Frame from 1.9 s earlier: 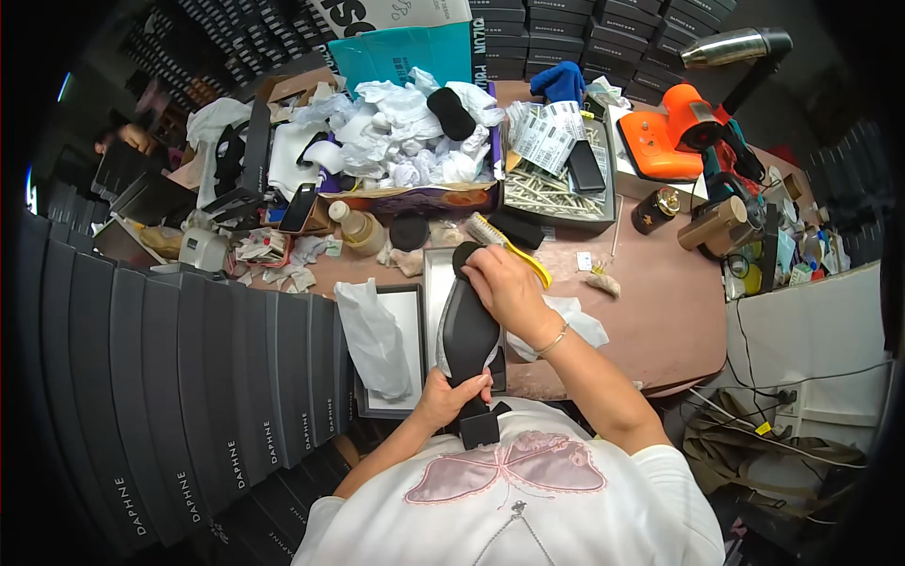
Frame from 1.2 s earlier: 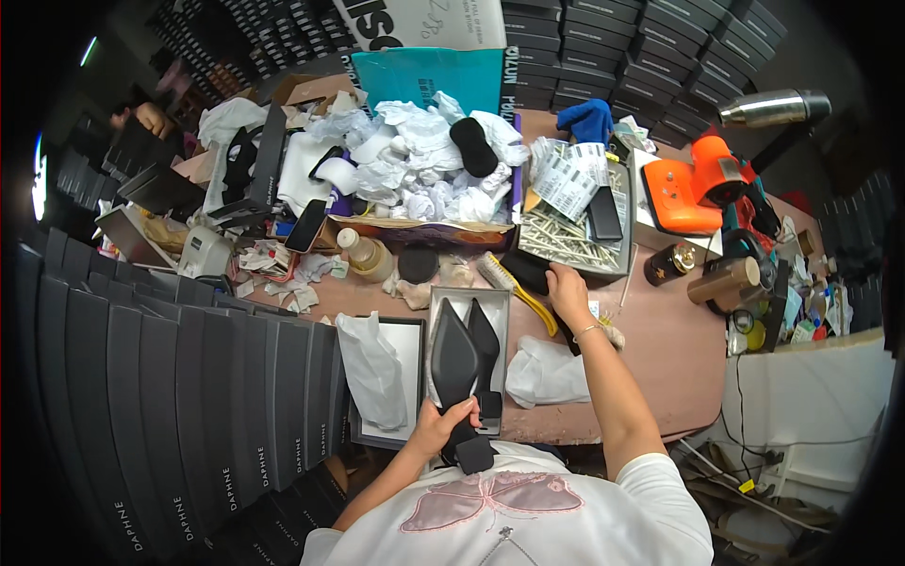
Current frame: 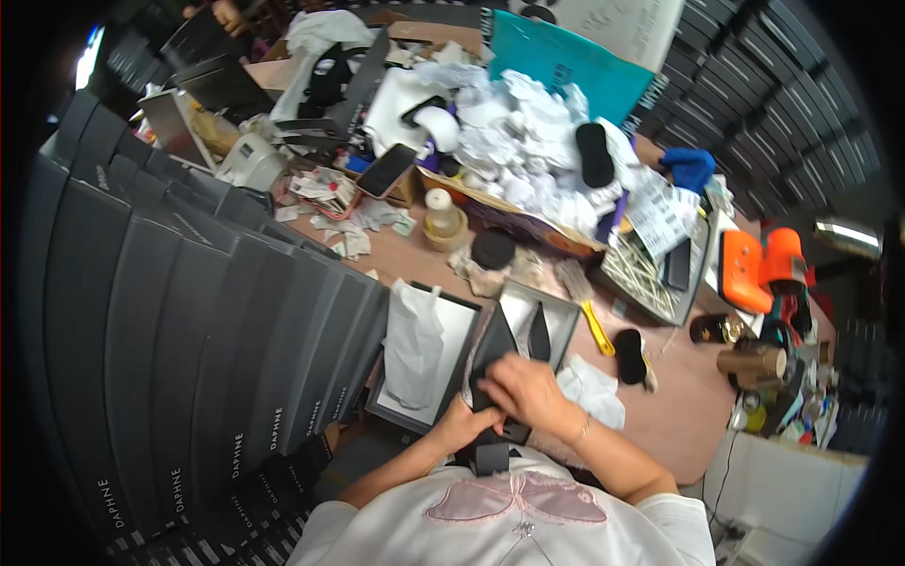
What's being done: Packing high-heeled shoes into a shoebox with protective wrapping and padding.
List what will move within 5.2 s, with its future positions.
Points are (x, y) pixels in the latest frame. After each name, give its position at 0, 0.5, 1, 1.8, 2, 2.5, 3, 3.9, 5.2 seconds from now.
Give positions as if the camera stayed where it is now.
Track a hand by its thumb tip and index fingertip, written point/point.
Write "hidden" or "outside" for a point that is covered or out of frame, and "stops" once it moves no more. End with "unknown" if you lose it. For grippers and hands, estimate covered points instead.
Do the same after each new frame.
silver and black high-heeled shoe: (489, 371) (514, 390) (484, 398) (456, 351) (472, 330) (463, 341) stops
silver and black high-heeled shoe: (539, 337) (539, 337) (539, 337) (539, 337) (539, 337) (527, 344) (527, 412) (566, 385) (532, 352)
black oval sponge: (484, 388) (504, 415) (522, 438) (575, 421) (584, 421) (538, 414) (554, 369) (564, 414) (551, 417)
left hand: (504, 409)/(502, 406) (506, 420)/(504, 415) (467, 378)/(489, 387) (445, 335)/(461, 353) (480, 361)/(468, 345) (532, 367)/(534, 368) (526, 449)/(521, 452) (525, 385)/(533, 354) (487, 383)/(492, 391)
right hand: (492, 367)/(498, 355) (494, 411)/(507, 406) (521, 428)/(516, 415) (567, 425)/(576, 405) (579, 418)/(589, 401) (539, 435)/(545, 413) (546, 389)/(551, 377) (559, 386)/(558, 368) (556, 430)/(561, 413)

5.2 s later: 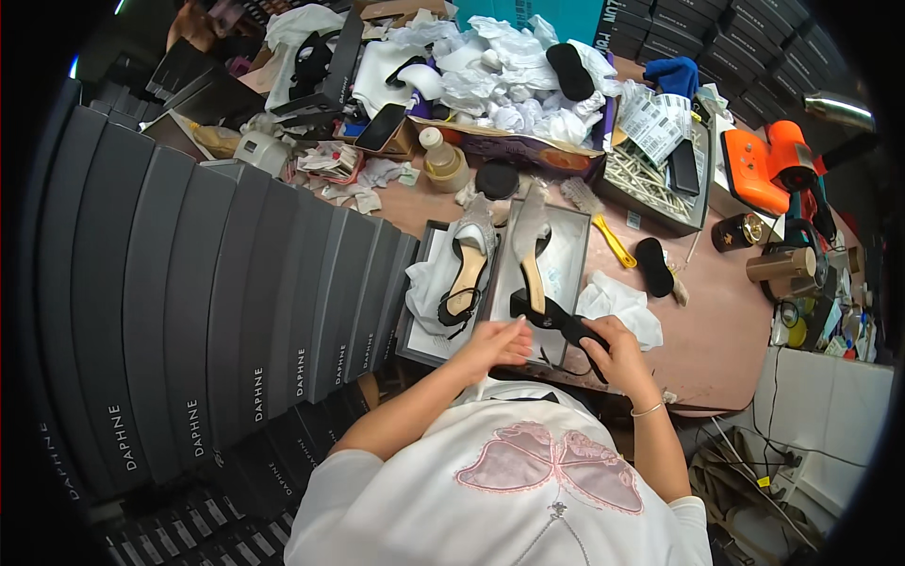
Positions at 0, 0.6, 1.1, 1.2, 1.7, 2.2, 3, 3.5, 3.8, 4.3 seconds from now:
silver and black high-heeled shoe: (468, 263) (517, 277) (486, 318) (486, 328) (512, 291) (469, 258) (547, 266) (617, 331) (600, 346) (507, 409)
black oval sponge: (577, 330) (544, 310) (489, 286) (495, 289) (548, 341) (548, 320) (602, 238) stops
white fabric shoe bag: (430, 287) (430, 287) (430, 287) (430, 287) (430, 287) (430, 287) (430, 287) (430, 287) (455, 277) (499, 356)
left hand: (508, 306)/(517, 318) (498, 297)/(495, 279) (495, 316)/(525, 317) (503, 313)/(532, 317) (499, 287)/(518, 278) (467, 266)/(500, 268) (539, 312)/(559, 303) (421, 324)/(434, 301) (448, 264)/(445, 249) (481, 296)/(483, 289)
right hand: (585, 343)/(588, 325) (525, 309)/(532, 294) (503, 331)/(492, 304) (510, 332)/(502, 298) (542, 368)/(548, 333) (565, 337)/(561, 319) (553, 370)/(565, 297) (640, 385)/(621, 333) (642, 411)/(589, 374) (561, 480)/(535, 408)

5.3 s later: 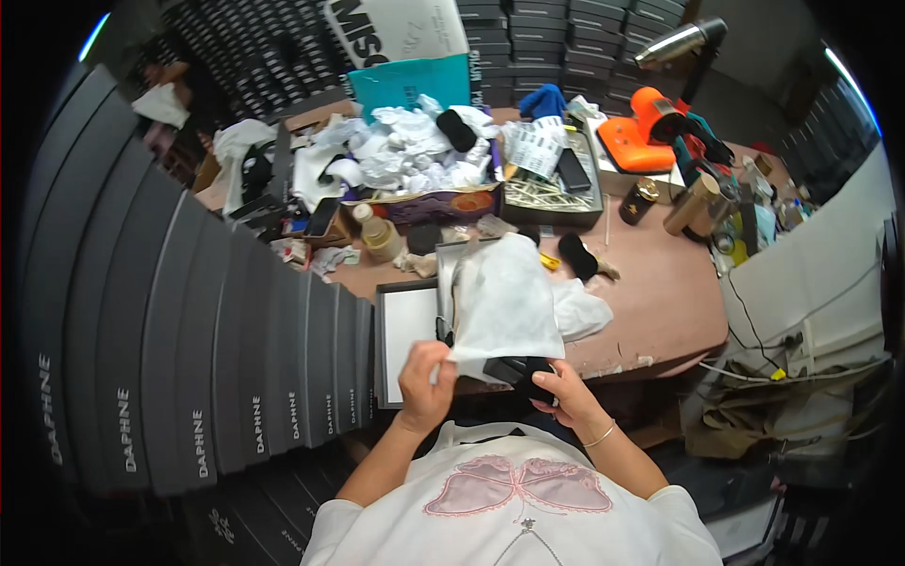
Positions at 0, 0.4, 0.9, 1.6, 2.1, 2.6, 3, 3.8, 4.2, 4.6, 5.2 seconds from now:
silver and black high-heeled shoe: (444, 328) (444, 328) (444, 328) (444, 328) (444, 328) (444, 328) (439, 303) (452, 303) (455, 312) (460, 354) (471, 352)
white fabric shoe bag: (502, 304) (577, 314) (653, 305) stops
white fabric shoe bag: (581, 308) (576, 306) (570, 303) (535, 310) (425, 413) (387, 393) (387, 396) (396, 398) (391, 378) (414, 297) (401, 323)
left hand: (458, 365)/(455, 357) (562, 383)/(563, 374) (541, 335)/(553, 312) (501, 322)/(509, 320) (398, 405)/(403, 383) (377, 388)/(376, 376) (379, 395)/(379, 379) (388, 392)/(392, 382) (385, 351)/(382, 343) (439, 330)/(436, 317) (473, 320)/(474, 307)
right hand: (536, 374)/(527, 357) (583, 344)/(580, 336) (636, 343)/(643, 335) (545, 315)/(533, 307) (459, 384)/(460, 375) (483, 330)/(485, 298) (456, 313)/(466, 279) (456, 327)/(479, 283) (488, 329)/(480, 299) (474, 360)/(469, 344) (528, 327)/(483, 341)

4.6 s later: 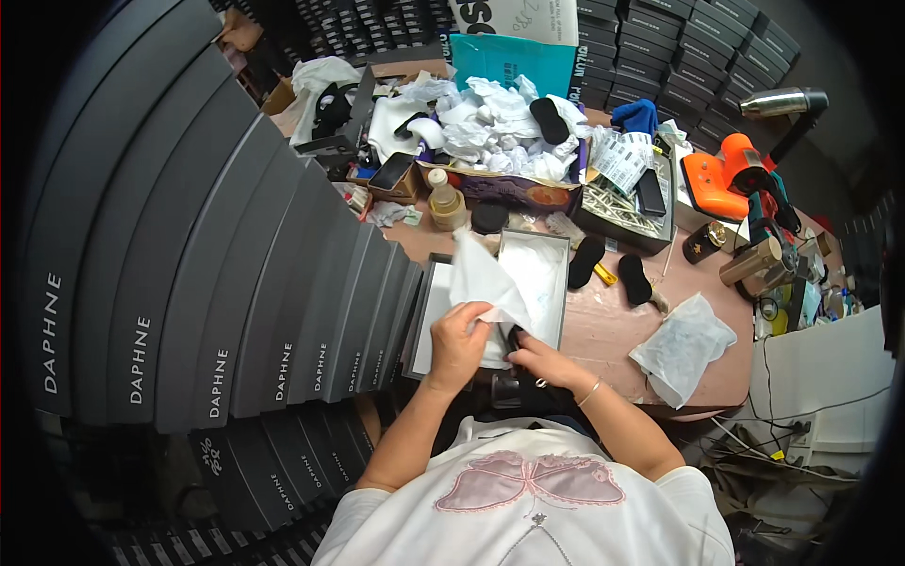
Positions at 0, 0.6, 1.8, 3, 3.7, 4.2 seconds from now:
silver and black high-heeled shoe: (512, 354) (555, 358) (623, 352) hidden hidden hidden
white fabric shoe bag: (485, 287) (464, 315) (649, 311) (655, 303) stops
translucent white wrapping sheet: (534, 280) (534, 280) (517, 294) (536, 290) (545, 275) (536, 306)
left hand: (489, 319)/(490, 306) (527, 319)/(532, 307) (525, 329)/(520, 314) (458, 251)/(462, 252) (545, 297)/(544, 289) (528, 349)/(521, 341)
right hand: (512, 356)/(509, 338) (576, 339)/(529, 341) (632, 361)/(630, 350) (607, 304)/(604, 298) (621, 259)/(619, 253) (575, 239)/(572, 235)

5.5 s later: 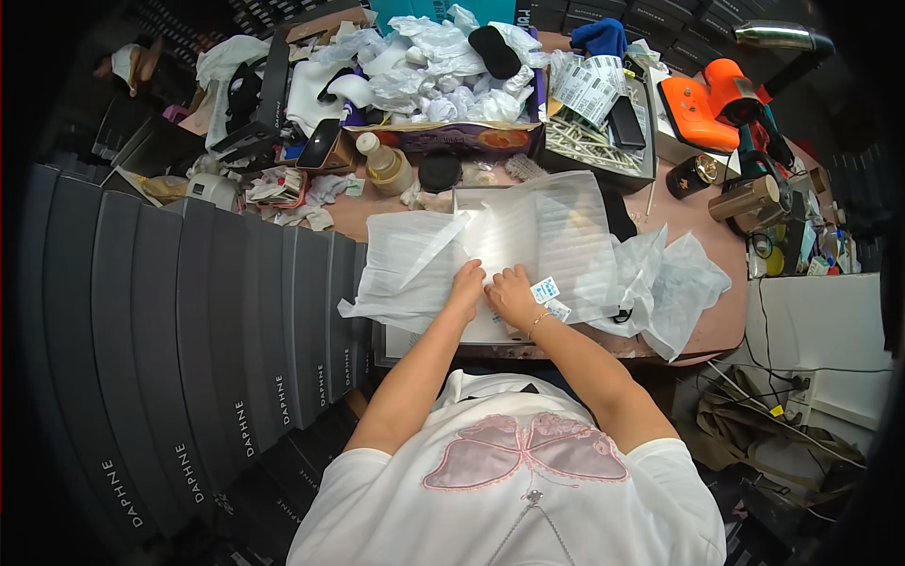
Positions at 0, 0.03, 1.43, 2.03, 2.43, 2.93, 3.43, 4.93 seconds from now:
white fabric shoe bag: (633, 280) (633, 280) (637, 273) (641, 226) (519, 250) (473, 266) (486, 293) hidden
translucent white wrapping sheet: (492, 258) (493, 258) (471, 258) (477, 264) (477, 264) (451, 272) (479, 280) (523, 293)
left hand: (482, 270)/(479, 260) (482, 268)/(479, 259) (562, 295)/(554, 290) (615, 291)/(578, 227) (423, 259)/(383, 210) (388, 257)/(378, 231) (395, 319)/(399, 302) (505, 333)/(505, 301)
right hand: (492, 297)/(493, 293) (492, 296)/(492, 292) (665, 269)/(661, 253) (664, 300)/(656, 282) (527, 291)/(523, 282) (468, 313)/(488, 296) (547, 336)/(547, 336) (555, 236)/(567, 203)

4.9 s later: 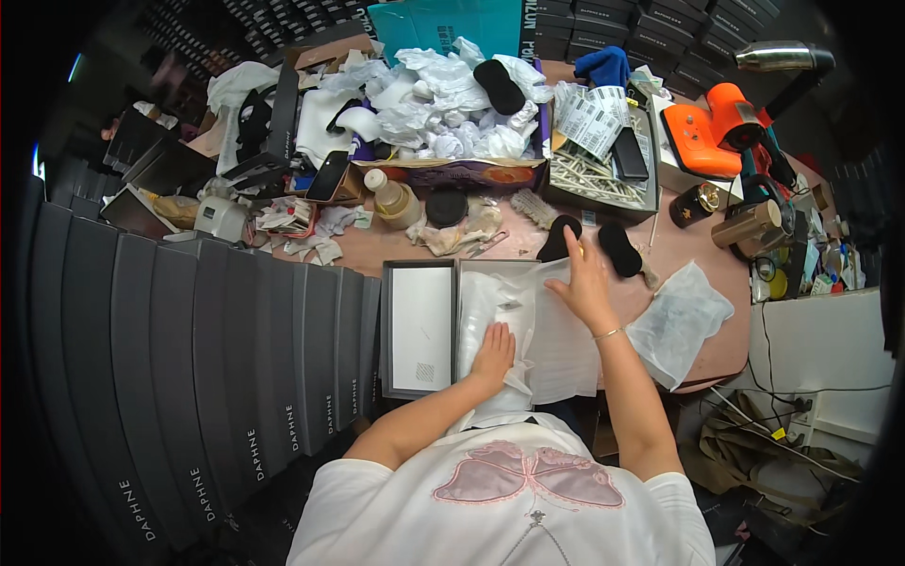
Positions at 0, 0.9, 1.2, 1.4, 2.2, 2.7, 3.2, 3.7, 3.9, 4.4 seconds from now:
white fabric shoe bag: (679, 323) (676, 318) (699, 323) (665, 302) (496, 298) (502, 292) (494, 302) hidden hidden hidden
translucent white wrapping sheet: (526, 328) (546, 299) (539, 296) (539, 296) (539, 296) (518, 308) (499, 302) stops
gray shoebox lid: (420, 327) (420, 327) (420, 327) (420, 327) (420, 327) (420, 327) (421, 324) (404, 310) (403, 307) (414, 312)
left hand: (510, 364)/(510, 333) (552, 323)/(556, 302) (623, 273)/(619, 299) (635, 345)/(641, 336) (510, 307)/(486, 294) (526, 310)/(503, 292) (453, 364)/(450, 363) (431, 355)/(432, 354) (430, 357)/(432, 353) (450, 359)/(447, 346)
right hand: (557, 272)/(569, 240) (690, 363)/(698, 348) (734, 298)/(730, 281) (645, 376)/(629, 366) (517, 346)/(524, 331) (548, 381)/(544, 365) (498, 329)/(500, 293) (469, 345)/(474, 308) stops

